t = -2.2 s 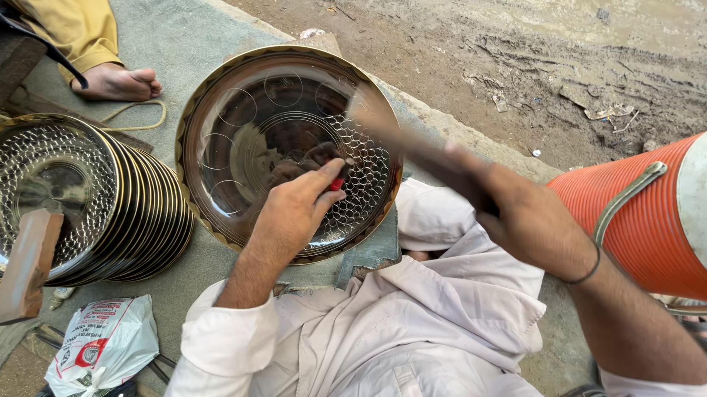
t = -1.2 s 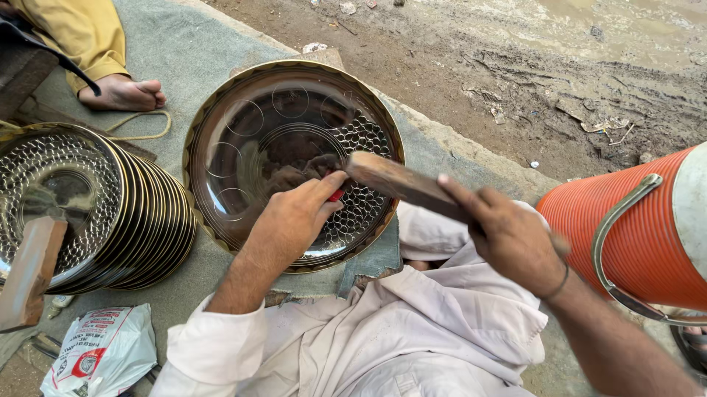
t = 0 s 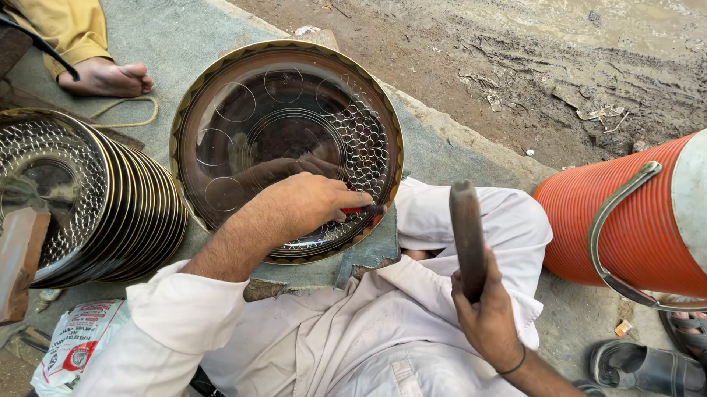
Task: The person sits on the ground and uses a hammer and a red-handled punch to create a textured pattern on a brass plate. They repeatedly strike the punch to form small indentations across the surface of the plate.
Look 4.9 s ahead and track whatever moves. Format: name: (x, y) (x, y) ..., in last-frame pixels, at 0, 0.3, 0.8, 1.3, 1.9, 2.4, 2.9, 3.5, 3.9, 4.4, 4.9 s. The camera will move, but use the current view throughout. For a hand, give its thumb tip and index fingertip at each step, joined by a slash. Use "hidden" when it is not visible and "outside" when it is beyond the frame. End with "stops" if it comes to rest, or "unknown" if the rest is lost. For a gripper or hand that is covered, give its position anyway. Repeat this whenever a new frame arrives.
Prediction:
wooden striking stick: (468, 243) (446, 235) (458, 157) (373, 156) (375, 123) (453, 206) (349, 152) (404, 182) (402, 197) (290, 119) (299, 158)
red-handled punch: (356, 210) (334, 180) (328, 188) (286, 203) (272, 219) (333, 205) (294, 208) (330, 214) (336, 214) (285, 213) (283, 216)
shiny brass-rimmed plate with partial pattern: (287, 151) (289, 147) (283, 153) (286, 160) (277, 165) (282, 166) (277, 165) stops
left hand: (341, 222)/(367, 204) (335, 195)/(345, 161) (328, 202)/(333, 168) (302, 205)/(278, 190) (286, 221)/(265, 207) (335, 217)/(341, 181) (307, 218)/(284, 190) (331, 225)/(335, 194) (334, 227)/(341, 199) (302, 221)/(278, 197) (300, 219)/(269, 202)
right hand: (455, 290)/(467, 243) (463, 283)/(474, 229) (455, 232)/(458, 166) (375, 157)/(303, 128) (385, 187)/(402, 130) (458, 255)/(466, 195) (421, 182)/(360, 143) (422, 237)/(403, 182) (420, 244)/(432, 187) (367, 154)/(295, 126) (322, 161)/(235, 152)

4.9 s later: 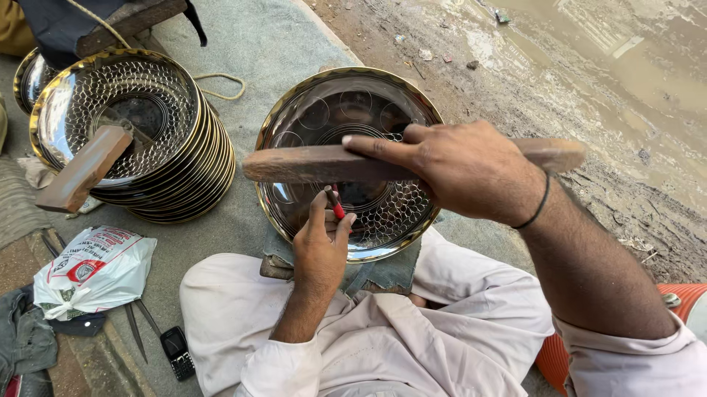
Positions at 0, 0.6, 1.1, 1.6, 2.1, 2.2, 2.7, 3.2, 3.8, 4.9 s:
wooden striking stick: (392, 161) (438, 151) (463, 265) (483, 252) (454, 168) (436, 164) (410, 150) (380, 131) (492, 225) (476, 180)
red-handled punch: (338, 208) (368, 207) (393, 222) (397, 229) (371, 198) (364, 196) (334, 197) (339, 198) (392, 214) (389, 201)
shiny brass-rimmed plate with partial pattern: (350, 165) (353, 165) (358, 163) (353, 161) (353, 159) (357, 159) (354, 157) (349, 156) (359, 155) (363, 153)
left hand: (350, 216)/(332, 191) (372, 221)/(369, 186) (391, 235)/(413, 211) (368, 224)/(409, 222) (372, 212)/(379, 179) (368, 209)/(365, 176) (350, 203)/(328, 184) (352, 203)/(335, 182) (384, 226)/(406, 203) (391, 217)/(399, 181)
right hand: (408, 171)/(347, 135) (462, 221)/(448, 155) (436, 304)/(474, 272) (445, 277)/(487, 253) (479, 224)/(486, 174) (475, 220)/(456, 164) (426, 169)/(370, 126) (412, 150)/(370, 107) (462, 272)/(504, 229) (477, 241)/(491, 180)

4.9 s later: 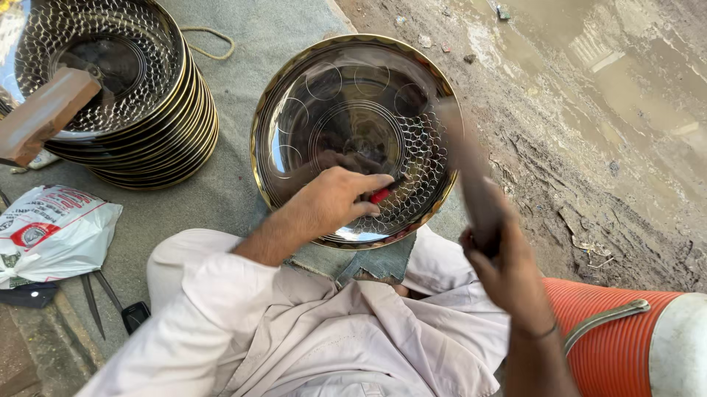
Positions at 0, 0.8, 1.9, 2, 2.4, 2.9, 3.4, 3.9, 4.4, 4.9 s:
wooden striking stick: (471, 182) (484, 285) (496, 281) (453, 264) (445, 170) (374, 125) (544, 191) (465, 284) (445, 184) (453, 287)
red-handled punch: (380, 195) (398, 218) (389, 217) (390, 215) (353, 182) (307, 192) (350, 197) (348, 166) (347, 174) (380, 218)
shiny brass-rimmed plate with partial pattern: (357, 141) (359, 139) (360, 141) (360, 140) (358, 140) (346, 143) (343, 150) (350, 151) (343, 153) (344, 159)
left hand: (380, 212)/(392, 175) (379, 231)/(419, 217) (372, 224)/(408, 217) (370, 212)/(405, 209) (358, 197)/(356, 157) (326, 199)/(302, 187) (353, 215)/(356, 172) (355, 184)/(351, 143) (354, 189)/(348, 146) (366, 223)/(402, 215)
right hand: (465, 243)/(487, 183) (452, 323)/(493, 291) (452, 310)/(492, 278) (457, 302)/(490, 267) (487, 214)/(477, 169) (427, 161)/(387, 109) (452, 248)/(485, 212) (434, 334)/(460, 300) (494, 238)/(491, 155) (439, 336)/(461, 281)

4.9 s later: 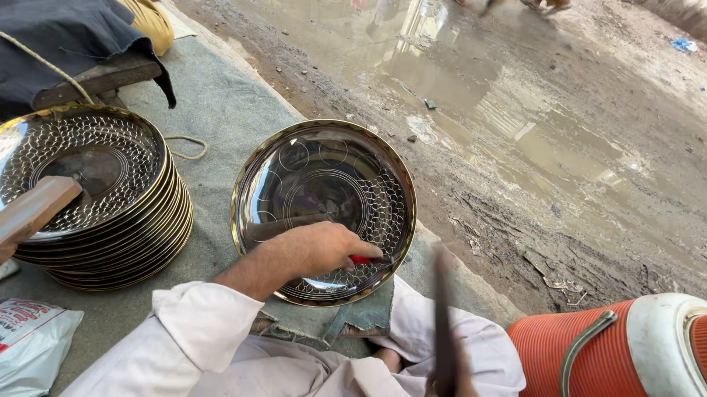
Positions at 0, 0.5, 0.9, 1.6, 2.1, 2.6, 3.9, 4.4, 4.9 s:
wooden striking stick: (444, 325) (439, 320) (459, 250) (421, 205) (437, 271) (430, 351) (364, 192) (458, 185) (431, 291)
red-handled punch: (362, 259) (353, 230) (353, 233) (306, 225) (348, 236) (359, 273) (304, 233) (322, 228) (353, 244)
shiny brass-rimmed plate with partial pattern: (324, 212) (330, 210) (327, 209) (324, 199) (328, 201) (329, 202) (331, 194) (332, 195) (337, 193)
left hand: (350, 265)/(381, 254) (353, 246)/(363, 207) (348, 248)/(360, 214) (318, 234)/(300, 210) (347, 249)/(359, 216) (335, 272)/(371, 270) (320, 238)/(300, 212) (328, 239)/(321, 209) (349, 255)/(366, 229)
right hand: (441, 382)/(449, 318) (436, 377)/(458, 321) (465, 311)/(484, 241) (440, 212)/(385, 183) (467, 330)/(456, 258) outside/(465, 355) (440, 229)/(390, 188) (470, 254)/(467, 180) (459, 360)/(459, 286)

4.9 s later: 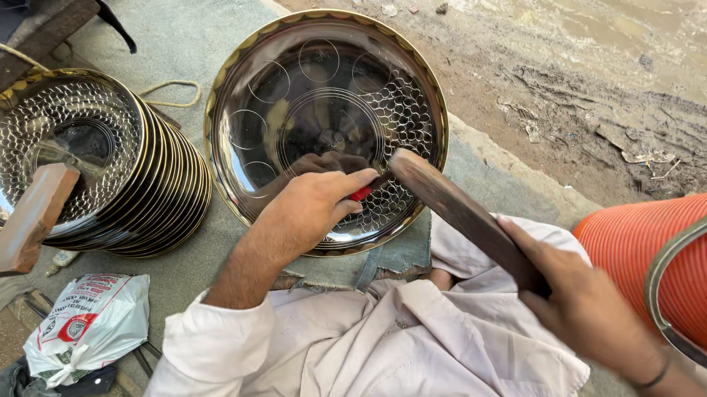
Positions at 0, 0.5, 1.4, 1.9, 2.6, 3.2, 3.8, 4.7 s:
wooden striking stick: (473, 224) (456, 257) (496, 134) (455, 151) (434, 168) (476, 129) (426, 108) (486, 240)
red-handled punch: (361, 193) (368, 201) (326, 180) (300, 196) (307, 217) (311, 213) (333, 193) (317, 202)
shiny brass-rimmed plate with partial pattern: (326, 132) (326, 133) (329, 134) (327, 130) (338, 141) (329, 139) (334, 140) (328, 138)
left hand: (360, 208)/(375, 170) (364, 220)/(384, 185) (336, 195)/(321, 156) (317, 203)/(291, 183) (328, 215)/(291, 203) (332, 211)/(299, 200) (348, 205)/(332, 180) (333, 210)/(308, 178)
right hand: (515, 297)/(508, 213) (480, 325)/(503, 256) (496, 240)/(511, 160) (478, 164)/(401, 123) (459, 179)/(407, 137) (416, 170)/(317, 109) (511, 134)/(436, 71) (496, 310)/(518, 245)

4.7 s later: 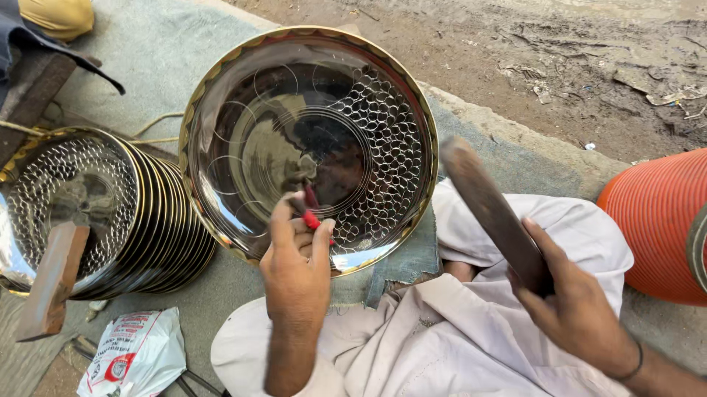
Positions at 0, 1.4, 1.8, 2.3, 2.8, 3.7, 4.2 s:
wooden striking stick: (499, 221) (560, 264) (450, 164) (382, 145) (494, 237) (494, 190) (398, 125)
red-handled punch: (310, 218) (400, 227) (340, 202) (345, 199) (394, 228) (390, 212) (330, 207)
left hand: (327, 223)/(296, 195) (380, 240)/(404, 214) (354, 217)/(332, 183) (358, 216)/(340, 179) (382, 246)/(409, 218) (388, 233)/(404, 192) (352, 218)/(322, 187)
right hand: (520, 293)/(534, 223) (531, 310)/(581, 257) (517, 230)/(496, 150) (460, 182)/(403, 112) (500, 305)/(522, 240) (498, 268)/(509, 199) (484, 171)/(414, 99)

